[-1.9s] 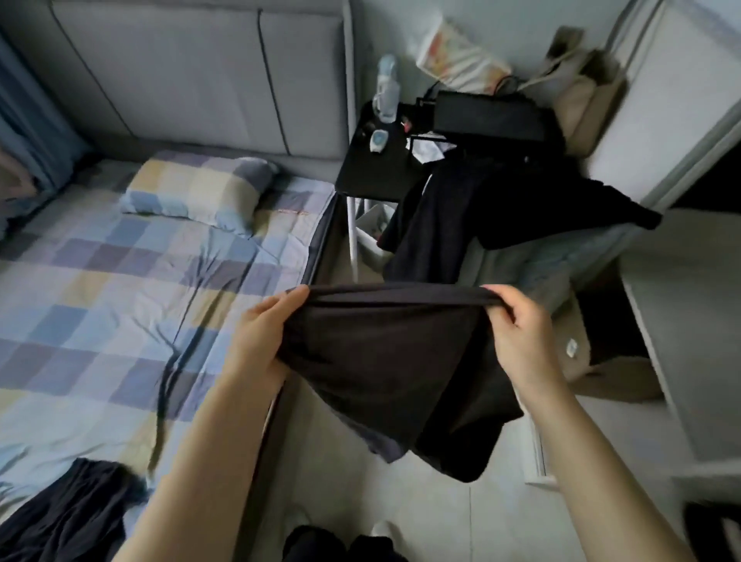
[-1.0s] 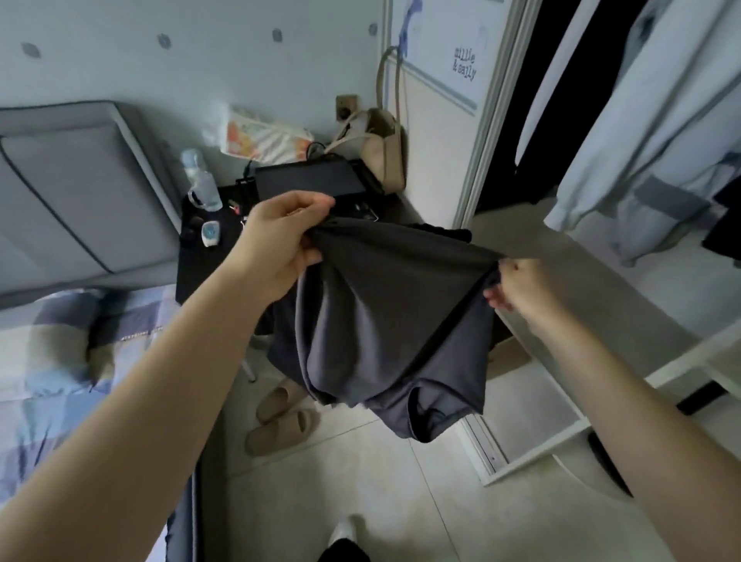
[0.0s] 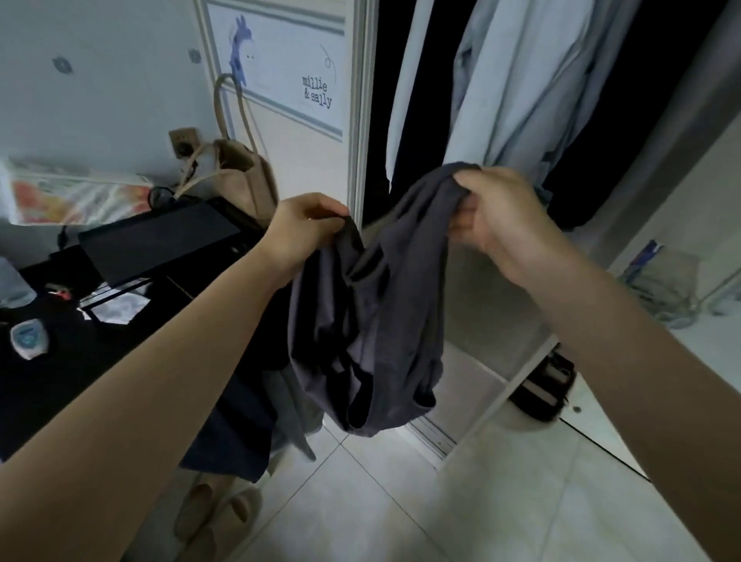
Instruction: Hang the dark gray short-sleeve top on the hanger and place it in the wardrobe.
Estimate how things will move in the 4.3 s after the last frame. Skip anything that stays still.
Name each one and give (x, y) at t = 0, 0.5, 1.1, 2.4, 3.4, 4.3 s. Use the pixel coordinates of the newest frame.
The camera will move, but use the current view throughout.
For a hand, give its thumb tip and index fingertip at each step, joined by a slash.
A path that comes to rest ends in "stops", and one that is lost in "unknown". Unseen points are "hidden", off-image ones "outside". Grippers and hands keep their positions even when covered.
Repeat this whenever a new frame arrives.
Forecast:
dark gray short-sleeve top: (376, 313) (430, 282) (439, 223) (406, 164) (428, 124) (434, 96)
left hand: (339, 224)/(349, 218) (425, 285)/(403, 209) (418, 139)/(437, 154) (413, 68)/(428, 70) (409, 3)/(430, 41) outside
right hand: (452, 177)/(439, 182) (435, 121)/(437, 162) (469, 189)/(463, 185) (445, 106)/(430, 87) (444, 30)/(435, 41) outside

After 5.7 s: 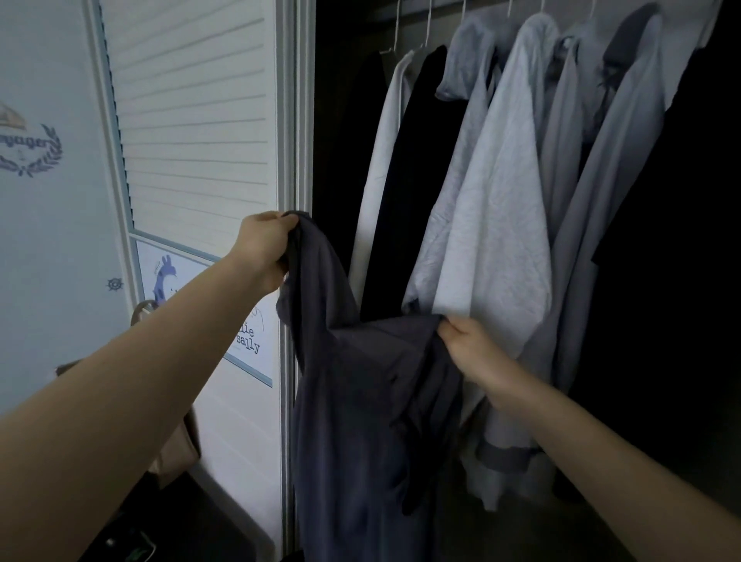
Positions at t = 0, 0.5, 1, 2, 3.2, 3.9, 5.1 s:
dark gray short-sleeve top: (365, 411) (406, 374) (430, 381) (404, 405) (483, 397) (576, 421) (509, 305)
left hand: (295, 220)/(302, 223) (274, 226)/(280, 230) (333, 228)/(332, 230) (413, 229)/(409, 239) (451, 335)/(437, 357) (523, 404)/(545, 318) (511, 239)/(528, 230)
right hand: (437, 322)/(424, 337) (488, 251)/(477, 261) (499, 226)/(504, 246) (391, 329)/(421, 360) (553, 279)/(530, 288) (630, 302)/(603, 303) outside

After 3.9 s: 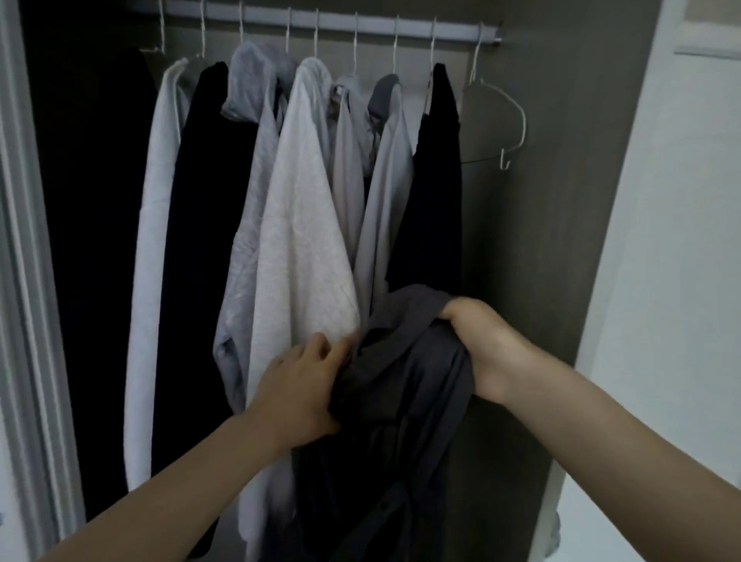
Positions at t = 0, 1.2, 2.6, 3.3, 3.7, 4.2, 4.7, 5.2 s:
dark gray short-sleeve top: (394, 423) (325, 333) (254, 336) (256, 516) outside outside outside outside
white wire hanger: (486, 116) (474, 82) (493, 77) outside outside outside outside outside
left hand: (351, 420)/(358, 335) (318, 267)/(331, 257) (249, 225)/(258, 239) (246, 305)/(241, 317) (307, 380)/(308, 398) (278, 415)/(290, 433) (90, 531)/(130, 531) (230, 499)/(268, 484)
right hand: (414, 313)/(397, 316) (472, 83)/(513, 60) (449, 222)/(444, 215) (459, 392)/(436, 407) outside outside (322, 545)/outside (302, 509)/outside

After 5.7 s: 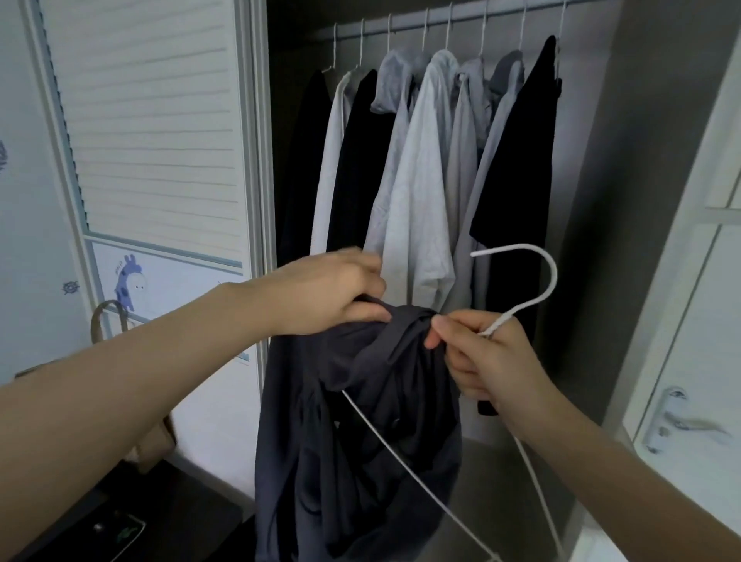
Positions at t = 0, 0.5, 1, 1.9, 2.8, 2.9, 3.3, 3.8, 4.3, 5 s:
dark gray short-sleeve top: (353, 435) (354, 416) (347, 393) (333, 427) (368, 423) (371, 414) (401, 409) (428, 392) (435, 369) (473, 337)
white wire hanger: (440, 388) (440, 316) (374, 269) (346, 357) (371, 338) (376, 330) (412, 325) (440, 303) (435, 302) (480, 256)
left hand: (394, 315)/(365, 310) (374, 276)/(361, 296) (336, 251)/(328, 274) (296, 334)/(299, 350) (323, 310)/(307, 327) (326, 304)/(306, 330) (294, 344)/(278, 352) (332, 324)/(329, 333) (392, 280)/(379, 298) (447, 231)/(433, 245)
right hand: (432, 317)/(431, 349) (471, 296)/(479, 282) (371, 349)/(355, 354) (463, 313)/(437, 315) (445, 330)/(434, 360) (458, 319)/(447, 339) (490, 317)/(478, 332) (518, 302)/(504, 317) (553, 284)/(557, 306) (533, 267)/(545, 309)

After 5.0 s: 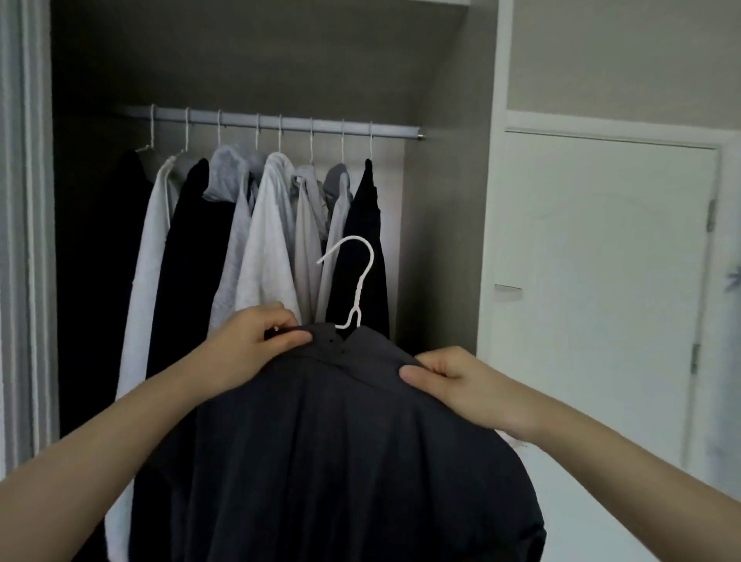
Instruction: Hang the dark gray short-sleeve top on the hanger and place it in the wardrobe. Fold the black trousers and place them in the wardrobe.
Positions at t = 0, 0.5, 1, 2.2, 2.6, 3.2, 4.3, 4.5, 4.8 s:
dark gray short-sleeve top: (353, 452) (534, 408) (479, 339) (403, 255) (406, 265) (390, 311) hidden hidden hidden
white wire hanger: (350, 365) (444, 301) (447, 213) (393, 161) (393, 183) (385, 191) hidden hidden hidden
left hand: (309, 335)/(295, 350) (342, 327)/(369, 305) (319, 315)/(324, 301) (384, 212)/(397, 198) (387, 245)/(398, 203) (371, 310)/(376, 275) unknown
right hand: (398, 367)/(414, 406) (479, 258)/(493, 289) (466, 173)/(477, 179) (399, 141)/(409, 139) (398, 168)/(406, 171) (379, 229)/(388, 209) outside outside outside

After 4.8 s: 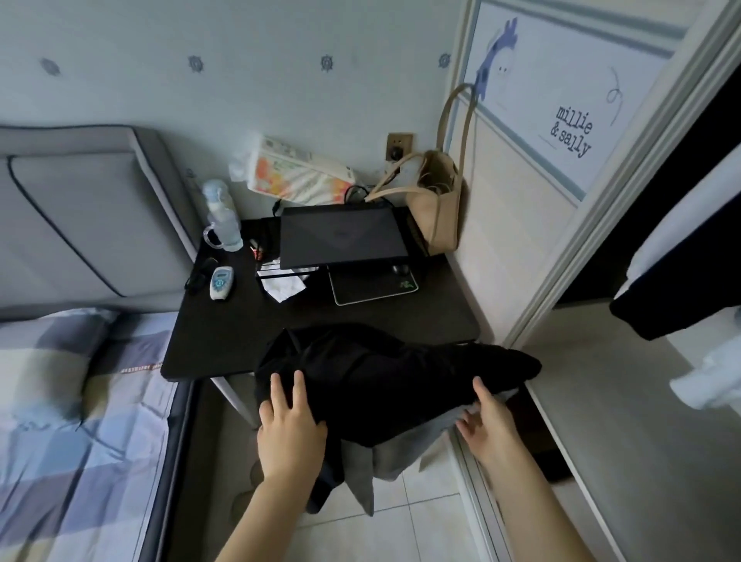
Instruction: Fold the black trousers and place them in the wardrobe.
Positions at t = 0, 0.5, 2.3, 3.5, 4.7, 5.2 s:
black trousers: (370, 382) (353, 382) outside (85, 538) outside outside
left hand: (325, 414)/(292, 366) (369, 435)/(322, 349) outside outside unknown
right hand: (471, 376)/(468, 392) (401, 304)/(397, 296) outside outside outside outside

